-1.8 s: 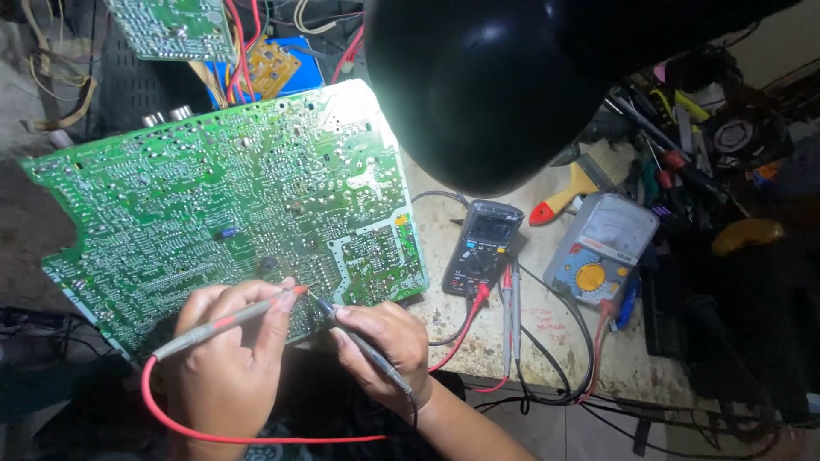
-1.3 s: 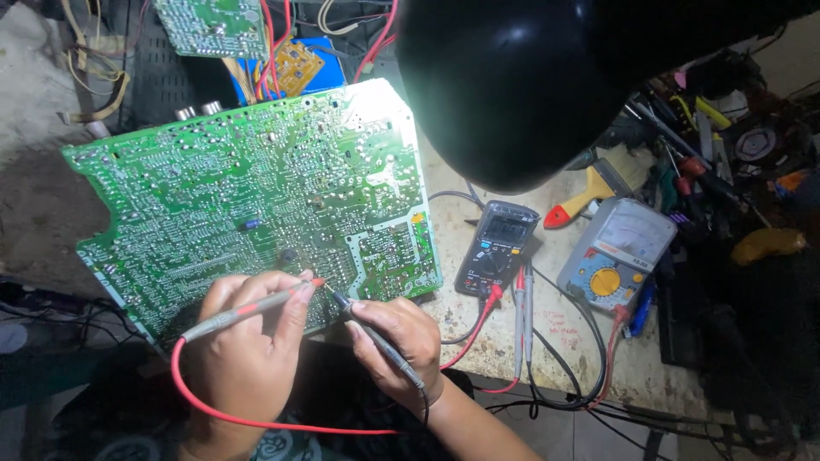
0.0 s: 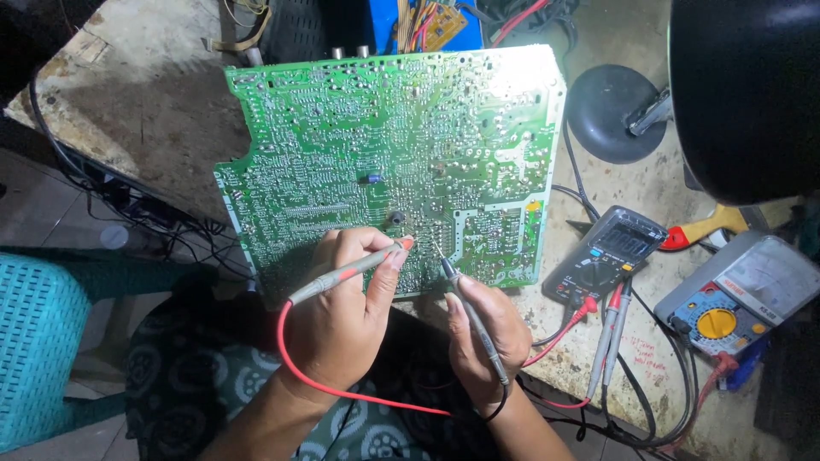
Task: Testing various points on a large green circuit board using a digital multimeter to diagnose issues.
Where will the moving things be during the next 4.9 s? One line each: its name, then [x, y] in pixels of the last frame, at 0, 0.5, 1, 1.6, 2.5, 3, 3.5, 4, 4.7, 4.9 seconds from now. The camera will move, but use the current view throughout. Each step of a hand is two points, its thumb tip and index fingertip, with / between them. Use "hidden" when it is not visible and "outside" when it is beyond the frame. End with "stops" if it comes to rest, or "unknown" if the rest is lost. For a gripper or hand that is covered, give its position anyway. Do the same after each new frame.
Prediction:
red multimeter probe: [348, 270] [352, 267] [357, 278] [347, 279] [345, 255] [354, 252] [345, 255] [350, 262] [338, 261] [339, 260]
left hand: [394, 254]/[390, 252] [398, 252]/[391, 253] [398, 259]/[393, 258] [397, 260]/[386, 257] [397, 244]/[392, 250] [411, 244]/[398, 247] [401, 248]/[393, 252] [404, 249]/[398, 254] [388, 246]/[385, 248] [389, 246]/[386, 248]
right hand: [451, 298]/[464, 281] [451, 297]/[465, 281] [447, 298]/[460, 280] [450, 301]/[463, 282] [436, 299]/[449, 284] [436, 299]/[447, 281] [440, 300]/[448, 285] [440, 303]/[451, 285] [457, 305]/[468, 283] [458, 305]/[469, 283]

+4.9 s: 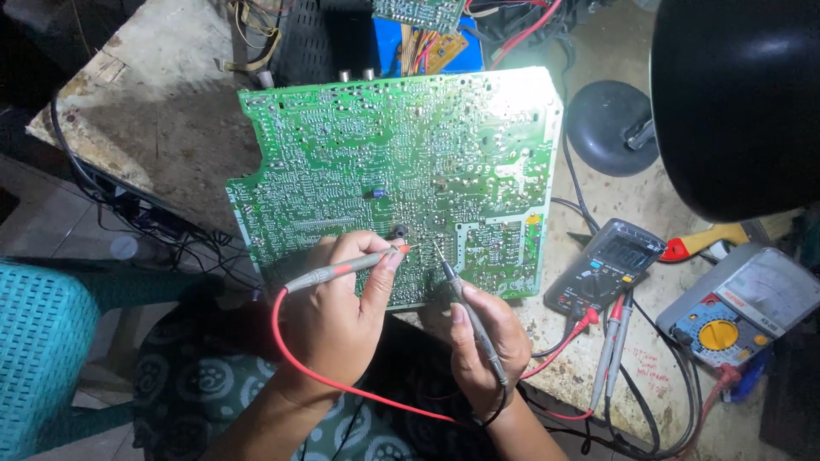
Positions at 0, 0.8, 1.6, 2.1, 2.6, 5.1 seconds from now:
red multimeter probe: [345, 268] [333, 263] [341, 259] [349, 260] [351, 263] [620, 383]
black multimeter probe: [475, 325] [477, 326] [467, 323] [466, 324] [465, 325] [648, 404]
right hand: [460, 312]/[472, 291] [459, 313]/[467, 290] [445, 311]/[455, 291] [444, 310]/[453, 290] [446, 310]/[454, 290] [628, 376]/[632, 369]

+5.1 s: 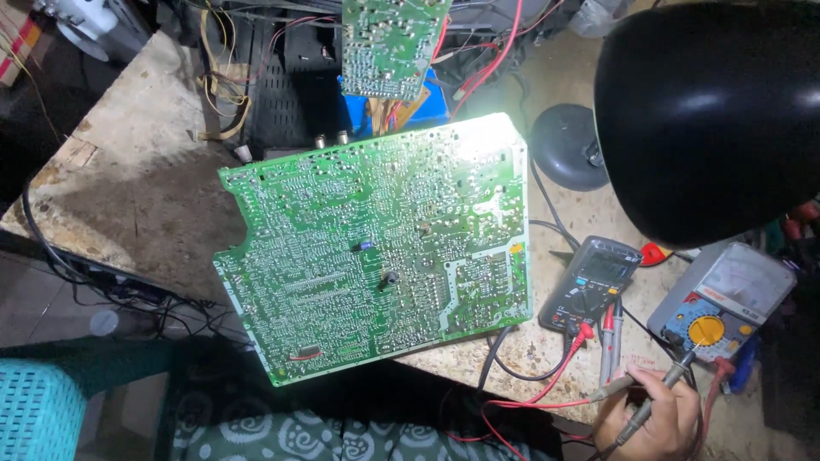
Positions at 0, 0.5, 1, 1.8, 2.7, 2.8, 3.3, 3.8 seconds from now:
red multimeter probe: [624, 383] [617, 386] [610, 382] [613, 385] [610, 381] stops
black multimeter probe: [653, 400] [654, 397] [658, 379] [659, 392] [645, 400] stops
right hand: [630, 374]/[633, 367] [622, 376]/[630, 372] [611, 375]/[624, 358] [626, 375]/[633, 370] [624, 373]/[627, 367] [625, 381]/[625, 365] [615, 385]/[621, 364] [623, 379]/[625, 361]

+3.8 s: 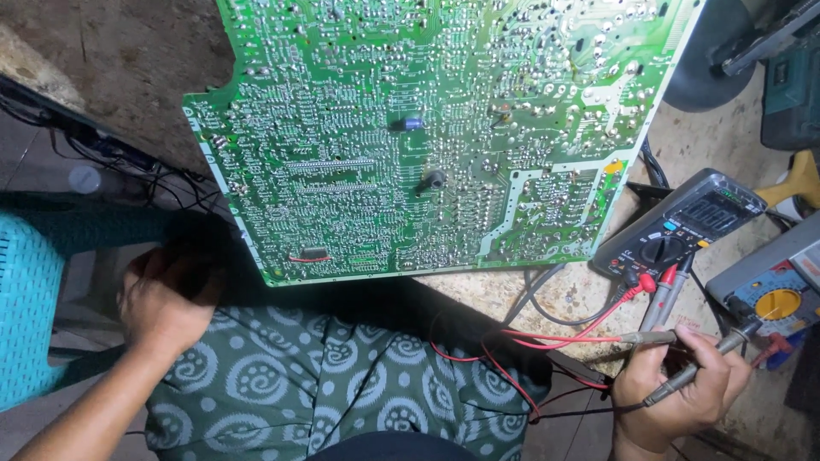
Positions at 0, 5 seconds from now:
red multimeter probe: [655, 338] [631, 335]
left hand: [220, 280]/[187, 254] [362, 344]/[366, 348]

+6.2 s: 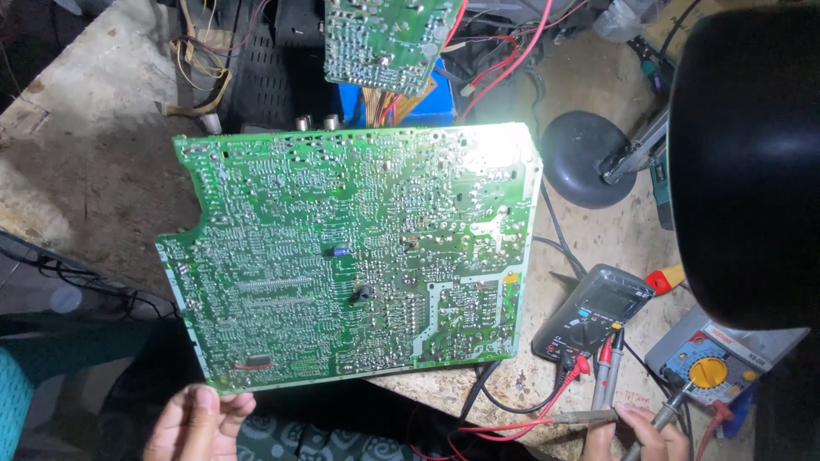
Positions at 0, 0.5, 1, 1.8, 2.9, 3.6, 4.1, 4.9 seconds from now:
red multimeter probe: [589, 416] [599, 392] stops
black multimeter probe: [657, 425] [665, 385] [664, 386] [660, 392] [660, 387] [659, 388] [659, 385] [654, 399]
left hand: [204, 397]/[216, 389] [164, 411]/[181, 396] [178, 429]/[150, 435] [168, 414]/[136, 444] [168, 408]/[138, 424] [171, 407]/[137, 439] [170, 408]/[135, 442] [172, 410]/[142, 435]
right hand: [607, 415]/[624, 403] [613, 390]/[630, 377] [611, 387]/[628, 378] [612, 388]/[626, 380] [613, 391]/[623, 377] [611, 386]/[623, 378] [609, 385]/[623, 377] [617, 391]/[625, 380]

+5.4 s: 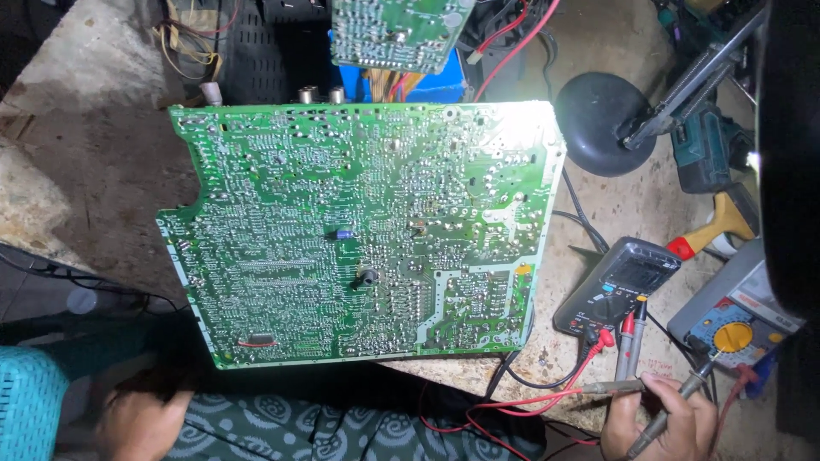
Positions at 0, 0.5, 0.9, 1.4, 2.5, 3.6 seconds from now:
red multimeter probe: [615, 387] [612, 386] [616, 387] [616, 385] [616, 380] [605, 368]
black multimeter probe: [670, 408] [669, 411] [670, 413] [671, 417] [675, 409] [640, 371]
left hand: [187, 380]/[158, 409] [191, 375]/[164, 389] [188, 379]/[154, 412] [189, 377]/[156, 394] [208, 372]/[159, 395] [332, 424]/[326, 427]
right hand: [639, 390]/[651, 376] [643, 389]/[649, 376] [647, 388]/[651, 378] [648, 389]/[655, 379] [657, 392]/[655, 378] [639, 383]/[662, 364]

